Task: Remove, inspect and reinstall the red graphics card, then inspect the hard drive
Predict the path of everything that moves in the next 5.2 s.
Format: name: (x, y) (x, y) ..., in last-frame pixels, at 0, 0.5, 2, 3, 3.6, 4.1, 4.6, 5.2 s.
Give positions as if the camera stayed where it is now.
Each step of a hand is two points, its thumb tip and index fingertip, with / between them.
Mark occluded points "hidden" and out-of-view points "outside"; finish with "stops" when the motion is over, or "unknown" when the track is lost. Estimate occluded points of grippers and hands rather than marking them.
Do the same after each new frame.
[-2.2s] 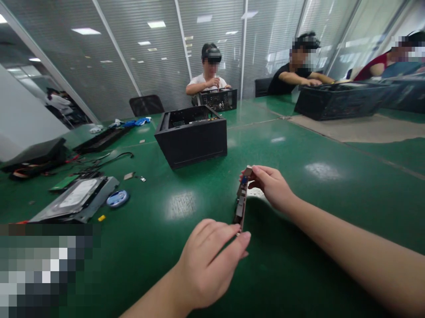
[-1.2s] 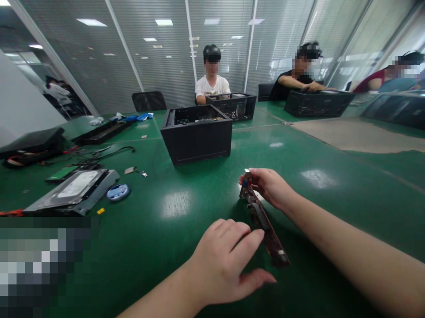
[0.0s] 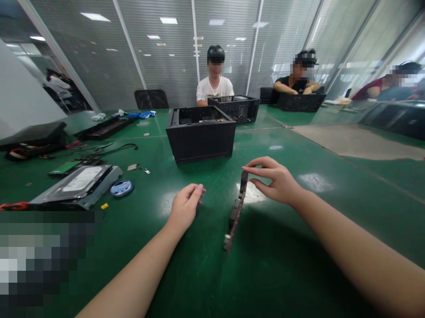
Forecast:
red graphics card: (236, 214) (220, 196) (255, 188) (282, 184) (288, 192) (232, 170) (209, 189) (213, 171)
left hand: (203, 187)/(206, 193) (170, 175)/(184, 179) (177, 177)/(189, 179) (183, 179)/(191, 179) (186, 181)/(191, 180) (187, 180)/(189, 180) (183, 177)/(186, 180) (195, 184)/(182, 170)
right hand: (254, 179)/(241, 171) (258, 179)/(249, 173) (256, 182)/(249, 182) (248, 192)/(239, 174) (242, 180)/(243, 173) (243, 185)/(232, 179) (244, 201)/(230, 208) (245, 180)/(242, 166)

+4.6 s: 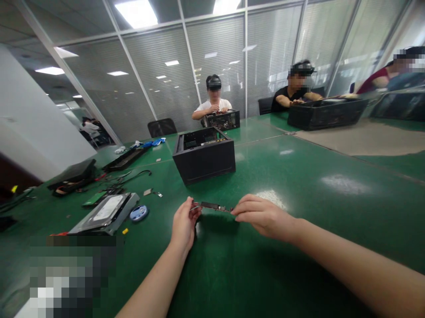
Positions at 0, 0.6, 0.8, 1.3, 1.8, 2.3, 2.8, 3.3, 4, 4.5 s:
red graphics card: (214, 208) (216, 189) (216, 189) (223, 195) (218, 196) (222, 201) (217, 196) (247, 228) (233, 222) (262, 161)
left hand: (191, 198)/(194, 200) (201, 204)/(189, 192) (206, 209)/(190, 191) (216, 220)/(203, 204) (209, 220)/(191, 204) (208, 210)/(208, 206) (211, 214)/(212, 205) (214, 234)/(227, 225) (200, 221)/(213, 211) (203, 187)/(193, 167)
right hand: (246, 217)/(234, 225) (247, 195)/(243, 181) (247, 194)/(243, 179) (245, 197)/(245, 190) (246, 194)/(241, 188) (248, 188)/(245, 184) (258, 175)/(242, 186) (255, 206)/(244, 217) (254, 227)/(249, 229) (266, 169)/(264, 171)

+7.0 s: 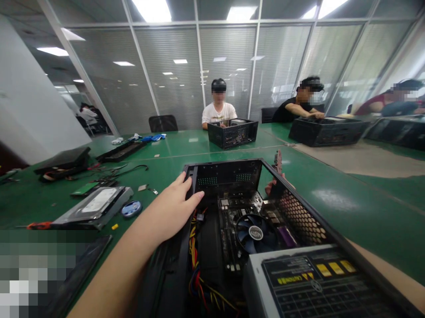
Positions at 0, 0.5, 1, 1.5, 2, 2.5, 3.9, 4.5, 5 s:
red graphics card: hidden (306, 131) (226, 180) (226, 186) (232, 187) stops
open black computer case: (249, 243) (249, 249) (248, 252) (246, 249) (248, 249) stops
left hand: (201, 192)/(196, 177) (203, 197)/(200, 184) (202, 197)/(201, 187) (203, 197)/(201, 188) (206, 197)/(202, 188) (206, 197)/(203, 185) (207, 197)/(206, 181) stops

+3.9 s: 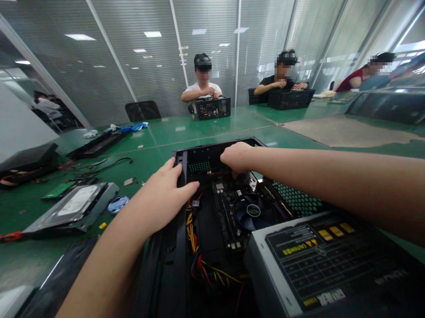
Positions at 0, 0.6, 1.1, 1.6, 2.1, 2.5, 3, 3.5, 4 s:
red graphics card: (224, 174) (224, 174) (223, 172) (217, 154) (226, 167) (208, 131) (291, 120) (255, 179) (246, 214)
open black computer case: (250, 227) (250, 227) (250, 225) (249, 228) (261, 234) (258, 239) (209, 157) (198, 146) (198, 146)
left hand: (200, 181)/(196, 164) (199, 181)/(195, 167) (198, 181)/(194, 165) (190, 173)/(175, 152) outside/(295, 257) outside/(268, 244) (216, 164)/(211, 151) (211, 157)/(206, 153) (215, 191)/(219, 202)
right hand: (235, 179)/(228, 164) (228, 179)/(229, 163) (235, 169)/(229, 164) (233, 154)/(234, 155) (240, 160)/(235, 158) (230, 134)/(228, 134) (292, 124)/(290, 124) (259, 176)/(253, 177) (257, 194)/(242, 197)

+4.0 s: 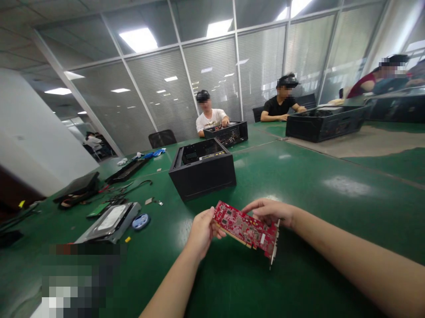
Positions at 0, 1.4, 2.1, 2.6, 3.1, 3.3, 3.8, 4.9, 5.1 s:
red graphics card: (245, 229) (227, 199) (230, 200) (231, 200) (231, 200) (231, 199) (230, 200) (257, 218) (257, 218)
left hand: (216, 207)/(221, 217) (208, 206)/(211, 205) (210, 207)/(215, 213) (210, 207)/(216, 210) (215, 209)/(217, 207) (215, 210)/(216, 205) (213, 211)/(213, 204) (250, 251)/(252, 235) (249, 250)/(252, 236)
right hand: (254, 210)/(243, 213) (251, 207)/(247, 187) (249, 208)/(246, 194) (248, 206)/(246, 193) (248, 206)/(247, 194) (248, 207)/(246, 193) (248, 208)/(244, 196) (263, 181)/(245, 182) (264, 181)/(245, 180)

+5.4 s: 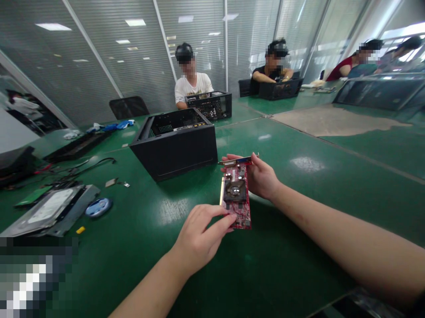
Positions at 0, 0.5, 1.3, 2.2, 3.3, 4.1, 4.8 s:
red graphics card: (236, 194) (219, 189) (210, 186) stops
left hand: (223, 228)/(235, 218) (201, 212)/(207, 202) (184, 191)/(187, 194) (186, 191)/(188, 195) (188, 192)/(189, 197) (186, 191)/(189, 196) (176, 189)/(187, 197)
right hand: (249, 153)/(226, 157) (236, 164)/(226, 177) (230, 174)/(234, 185) (230, 176)/(233, 184) (231, 176)/(235, 184) (231, 176)/(233, 184) (231, 174)/(231, 179)

